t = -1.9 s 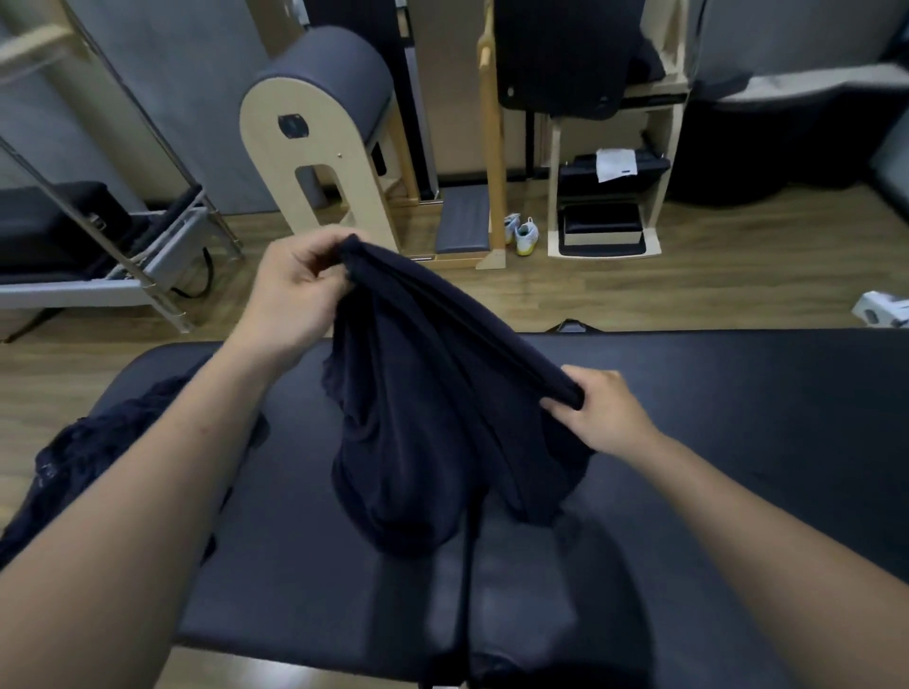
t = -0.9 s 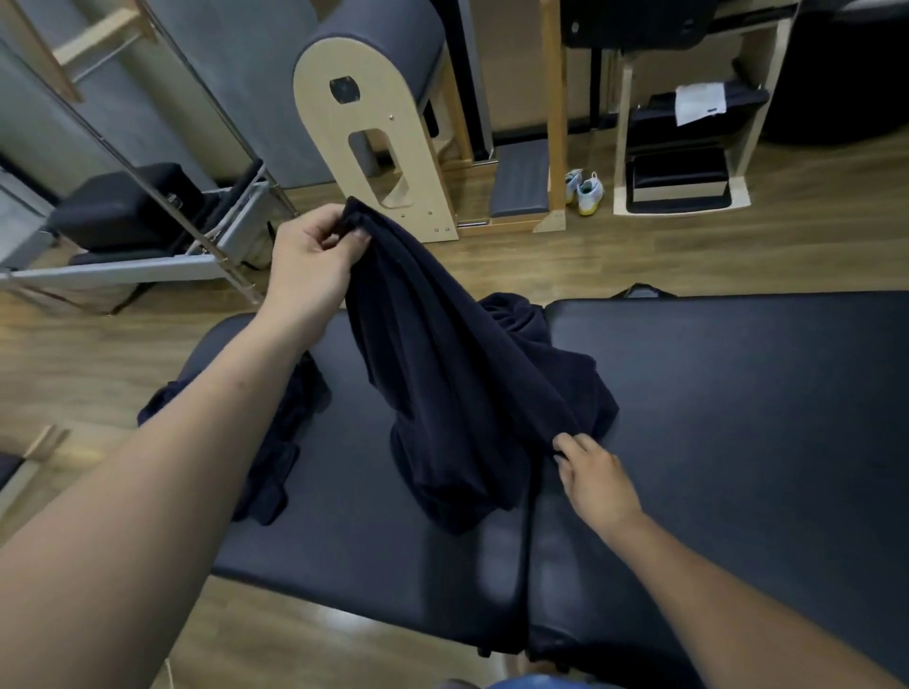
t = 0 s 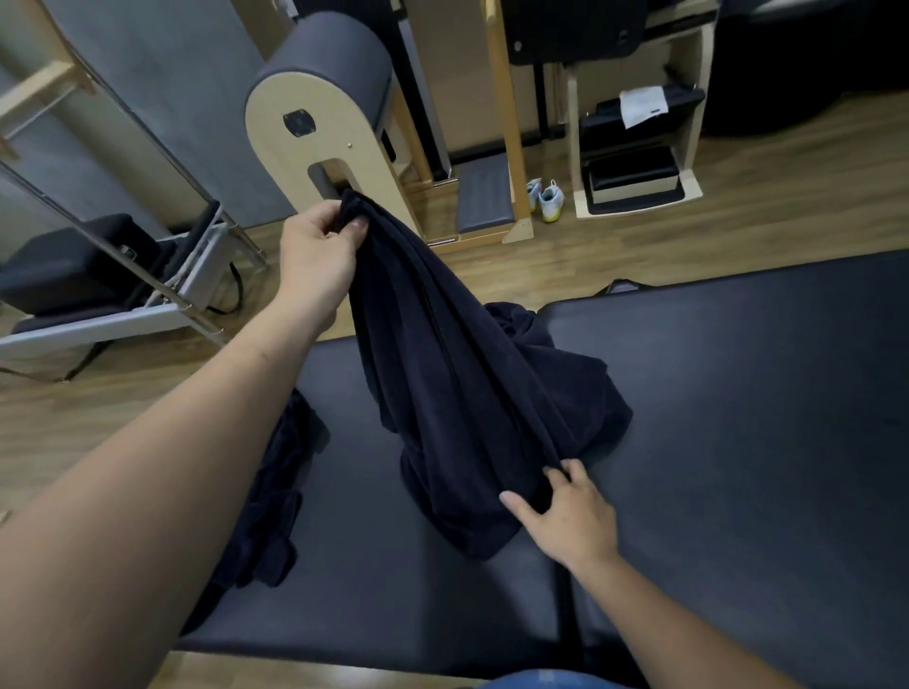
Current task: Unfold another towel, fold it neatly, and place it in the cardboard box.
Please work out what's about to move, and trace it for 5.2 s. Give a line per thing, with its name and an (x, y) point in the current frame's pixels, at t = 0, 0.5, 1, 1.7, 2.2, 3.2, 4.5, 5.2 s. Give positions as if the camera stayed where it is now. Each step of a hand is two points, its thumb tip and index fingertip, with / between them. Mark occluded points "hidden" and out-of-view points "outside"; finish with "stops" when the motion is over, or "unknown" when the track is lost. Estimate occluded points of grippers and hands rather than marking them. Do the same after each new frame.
navy towel with white logo: (476, 398) (478, 317) outside outside outside (678, 632) (604, 437) (606, 434)
left hand: (358, 218)/(373, 212) (296, 143)/(312, 120) unknown
right hand: (505, 491)/(547, 466) (758, 225)/(756, 228) unknown

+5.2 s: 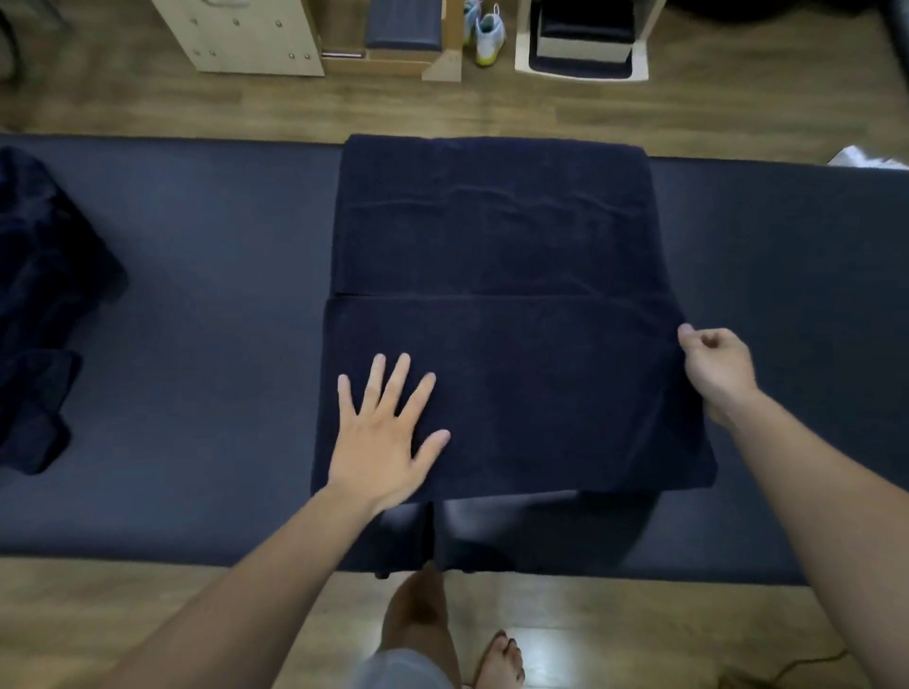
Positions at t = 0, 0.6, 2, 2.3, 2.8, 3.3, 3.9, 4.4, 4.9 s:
navy towel with white logo: (504, 320) (498, 307) (526, 434) (544, 436) (549, 463) (522, 390) (523, 419) (522, 420) (517, 408)
left hand: (442, 429)/(425, 379) (472, 412)/(454, 350) (346, 685)/(364, 653) (288, 557)/(288, 529) (290, 538)/(291, 508) (324, 445)/(333, 422) (343, 481)/(342, 452) (343, 490)/(317, 425) (462, 455)/(428, 393)
right hand: (682, 325)/(685, 338) (583, 342)/(597, 303) (765, 670)/(757, 635) (811, 519)/(858, 531) (824, 535)/(822, 511) (689, 439)/(688, 421) (676, 481)/(674, 477) (701, 468)/(712, 459) (591, 439)/(606, 387)

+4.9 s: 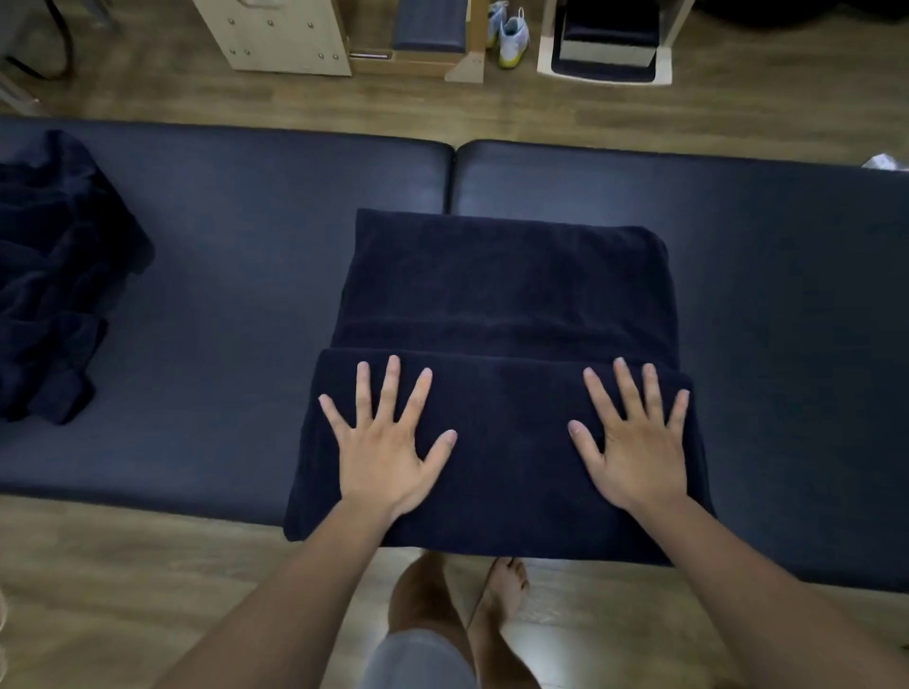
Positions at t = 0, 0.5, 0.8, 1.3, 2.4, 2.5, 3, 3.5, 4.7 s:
navy towel with white logo: (504, 386) (506, 388) (506, 392) (502, 397) (505, 402) (504, 399) (506, 399) (502, 393) outside
left hand: (448, 427)/(420, 368) (452, 430)/(424, 373) (450, 431)/(423, 375) (425, 523)/(400, 442) (347, 367)/(335, 349) (344, 363)/(330, 347) (491, 401)/(467, 338) (468, 379)/(429, 314) (763, 479)/(737, 456)
right hand: (574, 420)/(594, 371) (570, 423)/(590, 376) (571, 422)/(590, 375) (574, 551)/(588, 465) (665, 365)/(657, 378) (667, 358)/(666, 370) (531, 398)/(541, 348) (578, 378)/(599, 334) outside

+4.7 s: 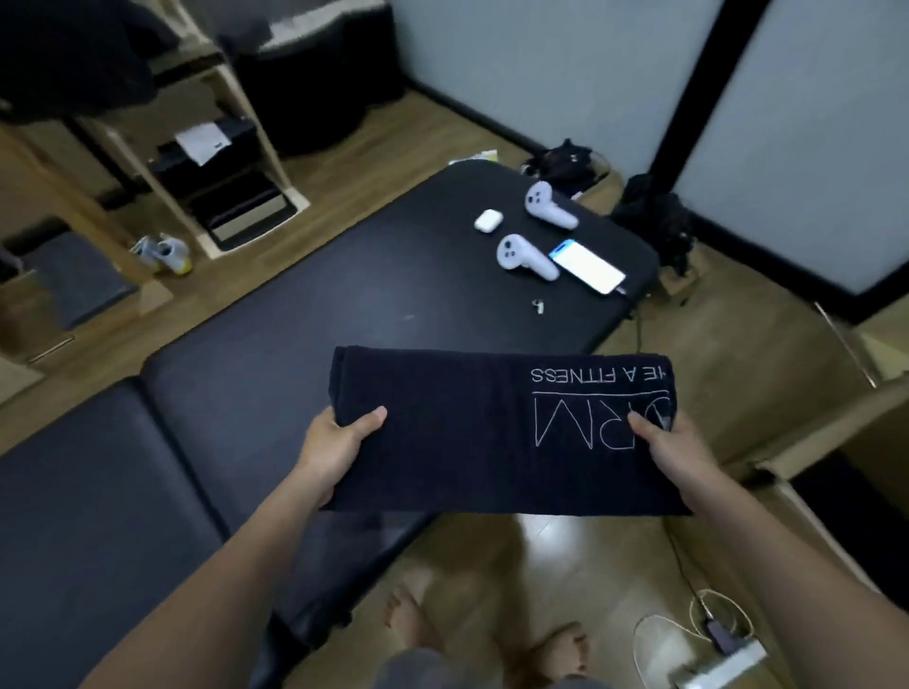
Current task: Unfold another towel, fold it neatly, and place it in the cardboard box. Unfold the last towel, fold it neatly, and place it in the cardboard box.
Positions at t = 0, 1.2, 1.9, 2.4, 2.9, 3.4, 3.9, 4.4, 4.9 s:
navy towel with white logo: (504, 430) outside outside outside outside hidden hidden hidden hidden
left hand: (387, 407)/(375, 406) outside/(895, 447) (875, 503)/(854, 475) outside outside (474, 411)/(422, 359) outside outside outside
right hand: (629, 409)/(634, 408) outside outside outside outside (535, 384)/(505, 326) outside outside outside

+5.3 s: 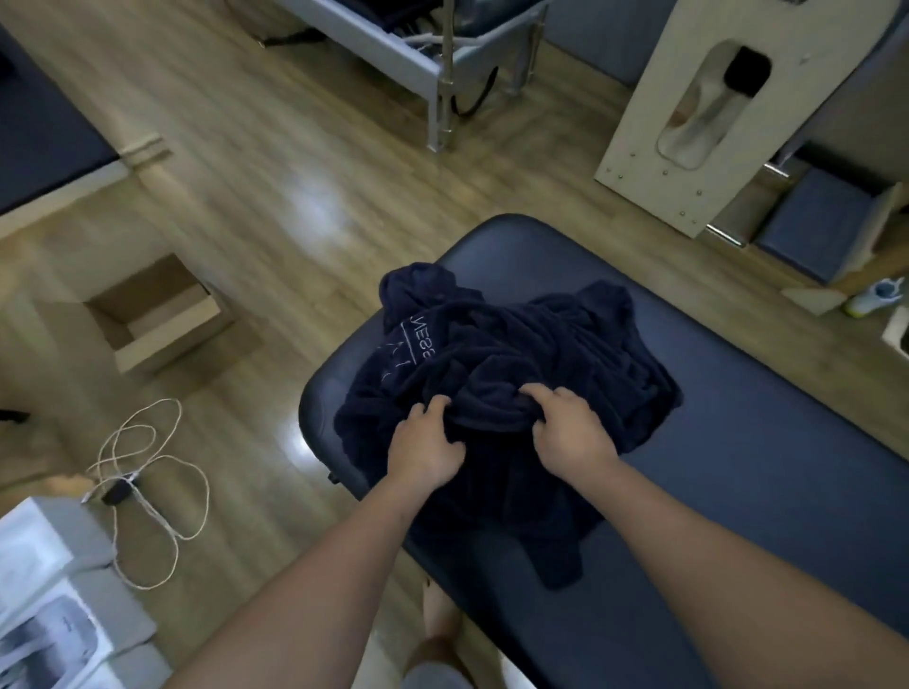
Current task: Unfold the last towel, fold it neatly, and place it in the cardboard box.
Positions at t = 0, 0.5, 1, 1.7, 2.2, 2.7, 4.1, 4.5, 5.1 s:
navy towel with white logo: (504, 391) (679, 399) (754, 574) (761, 580) (780, 587) (806, 612) hidden outside outside
left hand: (461, 442)/(449, 401) outside outside outside outside outside unknown
right hand: (541, 417)/(524, 382) outside outside outside outside outside unknown

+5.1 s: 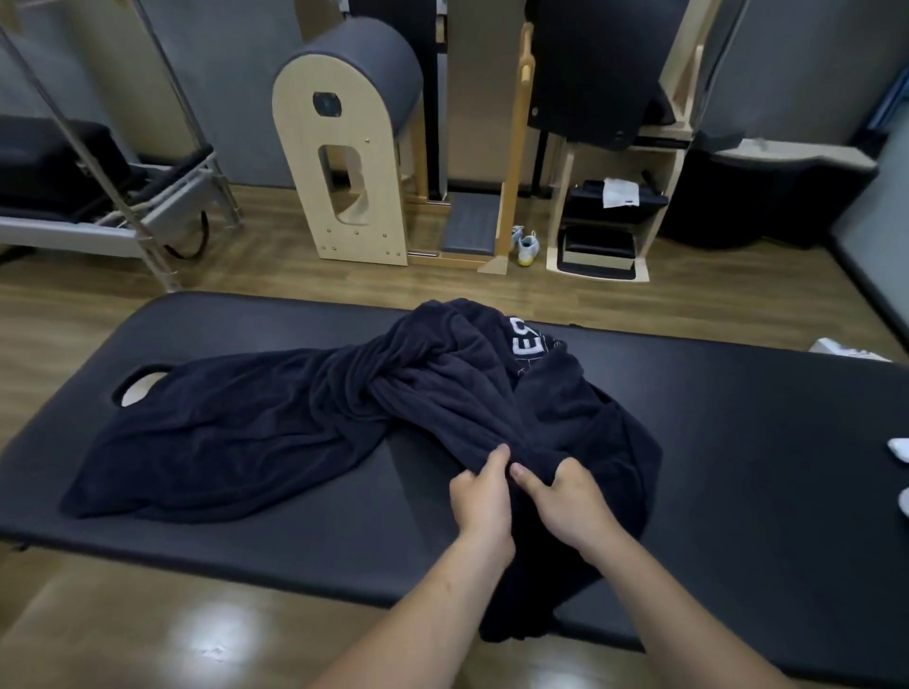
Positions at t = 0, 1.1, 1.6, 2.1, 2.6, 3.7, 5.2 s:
navy towel with white logo: (419, 405) (580, 163) (489, 389) (471, 389) (353, 370) (440, 430) (560, 613)
left hand: (508, 451)/(510, 462) outside (175, 309)/(164, 289) (163, 274)/(184, 271) (68, 446)/(66, 440) (464, 589)/(474, 565) outside
right hand: (512, 466)/(533, 500) (902, 102)/(870, 125) (677, 331)/(684, 348) (692, 358)/(696, 378) (550, 381)/(558, 394) (604, 494)/(588, 491) outside

